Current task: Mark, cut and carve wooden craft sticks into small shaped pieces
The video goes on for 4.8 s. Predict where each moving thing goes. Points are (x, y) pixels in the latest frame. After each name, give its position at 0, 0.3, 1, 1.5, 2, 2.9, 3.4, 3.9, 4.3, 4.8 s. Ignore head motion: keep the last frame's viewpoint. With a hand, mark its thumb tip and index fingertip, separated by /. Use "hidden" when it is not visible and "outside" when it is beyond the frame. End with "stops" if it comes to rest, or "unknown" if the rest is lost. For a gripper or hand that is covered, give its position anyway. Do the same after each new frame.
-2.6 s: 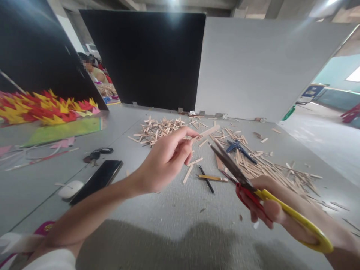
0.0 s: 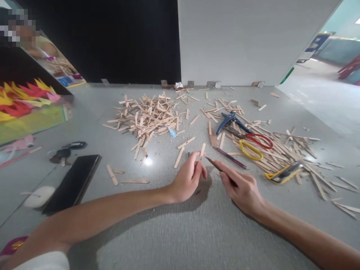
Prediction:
marked wooden craft stick: (202, 153) (204, 155) (206, 156) (207, 155) (207, 156) (205, 160) (205, 159) (205, 159) (205, 160) (204, 155)
slim yellow utility knife: (222, 170) (211, 166) (214, 167) (217, 166) (219, 170) (222, 175) (225, 176) (222, 178) (226, 177) (227, 174)
left hand: (206, 161)/(206, 159) (207, 165)/(206, 161) (206, 169)/(208, 159) (207, 168)/(209, 160) (203, 168)/(208, 163) (197, 170)/(204, 164) (199, 168)/(206, 163) (197, 171)/(205, 165) (197, 172)/(206, 165) (201, 163)/(206, 159)
right hand: (223, 173)/(212, 163) (223, 176)/(211, 164) (223, 176)/(211, 163) (223, 177)/(214, 161) (221, 176)/(210, 165) (220, 175)/(209, 167) (220, 175)/(207, 164) (218, 173)/(207, 166) (215, 171)/(203, 167) (217, 172)/(206, 165)

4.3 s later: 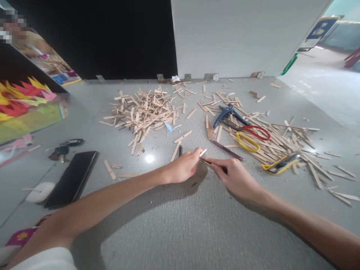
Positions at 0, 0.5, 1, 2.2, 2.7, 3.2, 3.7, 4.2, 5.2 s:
marked wooden craft stick: (202, 154) (201, 148) (202, 146) (202, 147) (202, 147) (204, 146) (204, 147) (204, 151) (204, 156)
slim yellow utility knife: (217, 167) (218, 165) (218, 164) (218, 164) (218, 164) (217, 164) (221, 160) (216, 164) (210, 165)
left hand: (195, 166)/(203, 158) (197, 156)/(203, 153) (203, 154)/(201, 154) (203, 155)/(201, 155) (203, 154)/(201, 155) (201, 153)/(201, 154) (200, 152)/(203, 153) (199, 153)/(196, 156) (197, 158)/(195, 161)
right hand: (211, 164)/(200, 160) (214, 165)/(203, 158) (218, 165)/(208, 155) (218, 165)/(207, 156) (217, 164)/(206, 156) (215, 163)/(205, 160) (219, 160)/(210, 155) (218, 168)/(208, 158) (226, 173)/(207, 162)

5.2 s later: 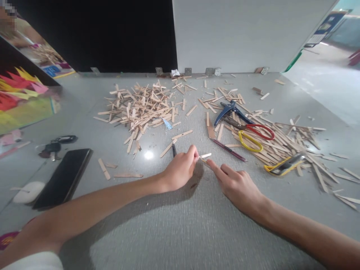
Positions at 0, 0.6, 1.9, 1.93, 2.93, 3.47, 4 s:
marked wooden craft stick: (204, 156) (205, 156) (207, 147) (207, 147) (207, 150) (197, 134) (210, 144)
slim yellow utility knife: (210, 166) (209, 166) (215, 163) (215, 163) (217, 167) (221, 164) (239, 153)
left hand: (197, 158)/(195, 162) (198, 157)/(196, 162) (203, 155)/(197, 168) (203, 155)/(197, 169) (201, 157)/(195, 168) (194, 142)/(197, 153) (203, 153)/(207, 155)
right hand: (227, 175)/(208, 162) (230, 176)/(209, 161) (213, 167)/(204, 156) (212, 167)/(204, 155) (216, 167)/(205, 155) (218, 164)/(208, 160) (239, 155)/(232, 150)

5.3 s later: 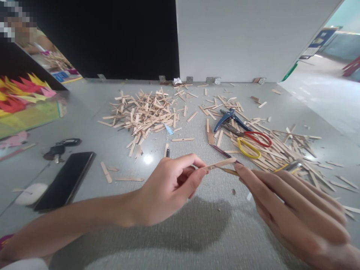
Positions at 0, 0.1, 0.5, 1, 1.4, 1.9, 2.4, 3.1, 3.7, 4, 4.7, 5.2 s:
marked wooden craft stick: (218, 164) (218, 164) (216, 169) (213, 175) (210, 172) (211, 177) (210, 175) (211, 161) (213, 165) (213, 164) (203, 153) (201, 157)
slim yellow utility knife: (235, 173) (235, 173) (229, 175) (221, 178) (231, 183) (235, 192) (228, 196) (231, 184) (238, 195) (235, 194) (226, 191) (229, 196)
left hand: (210, 170)/(207, 181) (210, 170)/(207, 181) (206, 171)/(198, 185) (208, 174)/(199, 189) (199, 174)/(196, 189) (203, 174)/(195, 190) (203, 173)/(196, 189) (194, 161)/(195, 176) (196, 165)/(197, 181) (196, 167)/(198, 181) (202, 157)/(200, 166) (208, 170)/(204, 162)
right hand: (256, 181)/(239, 171) (255, 182)/(240, 171) (249, 186)/(232, 179) (243, 189)/(226, 177) (236, 183)/(217, 176) (232, 188)/(210, 189) (229, 195)/(208, 183) (248, 200)/(224, 178) (245, 197)/(223, 181) (242, 197)/(220, 181) (222, 176)/(214, 172) (218, 183)/(206, 169)

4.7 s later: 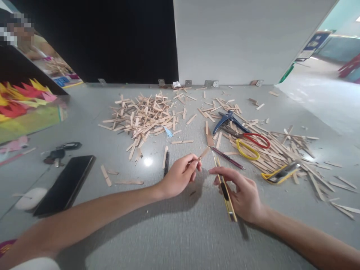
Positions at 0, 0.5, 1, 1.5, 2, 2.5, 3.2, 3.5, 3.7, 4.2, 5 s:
marked wooden craft stick: (202, 154) (200, 159) (201, 160) (200, 159) (200, 158) (204, 160) (204, 161) (204, 161) (203, 162) (201, 164) (203, 165)
slim yellow utility knife: (226, 192) (229, 197) (227, 196) (225, 195) (226, 194) (237, 194) (233, 197) (232, 197) (230, 198) (234, 188) (234, 199)
left hand: (201, 159)/(200, 168) (207, 172)/(203, 164) (207, 173)/(203, 165) (207, 173)/(202, 166) (208, 171)/(202, 165) (207, 168)/(204, 169) (206, 170)/(206, 166) (206, 170)/(205, 166) (207, 172)/(205, 167) (212, 175)/(202, 171) (215, 177)/(204, 172)
right hand: (221, 178)/(213, 173) (217, 185)/(205, 171) (216, 186)/(203, 170) (215, 186)/(202, 171) (216, 185)/(204, 171) (220, 179)/(211, 172) (217, 184)/(207, 171) (217, 185)/(207, 171) (216, 187)/(206, 171) (214, 179)/(206, 173) (213, 182)/(208, 186)

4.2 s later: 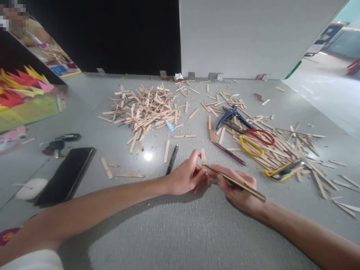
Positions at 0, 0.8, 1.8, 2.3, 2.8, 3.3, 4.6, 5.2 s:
slim yellow utility knife: (236, 184) (236, 195) (235, 195) (234, 198) (226, 210) (229, 209) (230, 208) (230, 202)
right hand: (216, 174)/(208, 169) (214, 177)/(210, 181) (214, 178)/(209, 182) (213, 179)/(208, 184) (211, 186)/(202, 184) (212, 185)/(204, 185) (213, 184)/(205, 184) (212, 179)/(205, 182)

